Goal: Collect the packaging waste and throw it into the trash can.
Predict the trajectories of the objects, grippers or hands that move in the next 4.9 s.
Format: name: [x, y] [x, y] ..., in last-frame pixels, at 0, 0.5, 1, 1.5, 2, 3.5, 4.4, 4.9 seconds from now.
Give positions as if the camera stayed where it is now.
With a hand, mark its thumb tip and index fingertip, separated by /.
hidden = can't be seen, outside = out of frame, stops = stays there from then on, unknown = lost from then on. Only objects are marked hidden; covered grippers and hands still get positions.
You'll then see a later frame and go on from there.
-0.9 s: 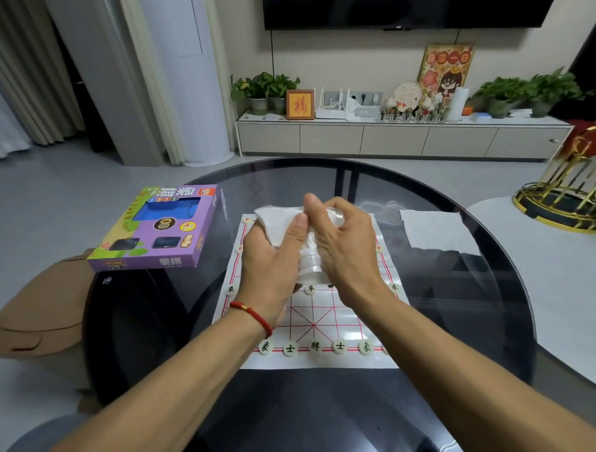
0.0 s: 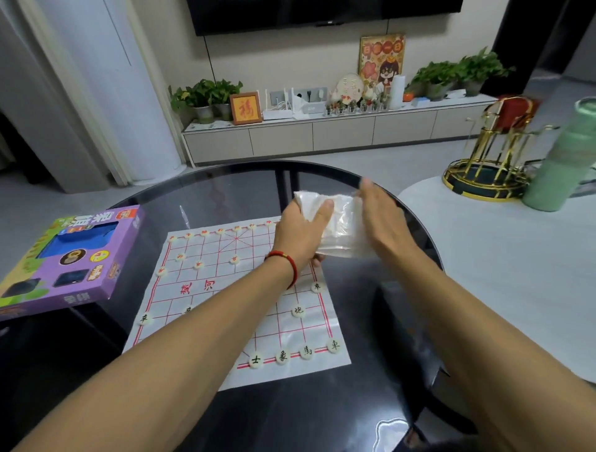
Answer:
crumpled clear plastic and white wrapping: [335, 224] [310, 215] [155, 277] outside outside hidden hidden hidden
white paper sheet: [354, 221] [367, 217] [161, 241] outside outside outside outside hidden
left hand: [330, 196]/[320, 205] [300, 215]/[289, 201] [153, 245]/[172, 239] outside outside outside outside outside
right hand: [368, 181]/[354, 203] [392, 216]/[390, 225] [193, 276]/[193, 256] outside outside outside outside outside

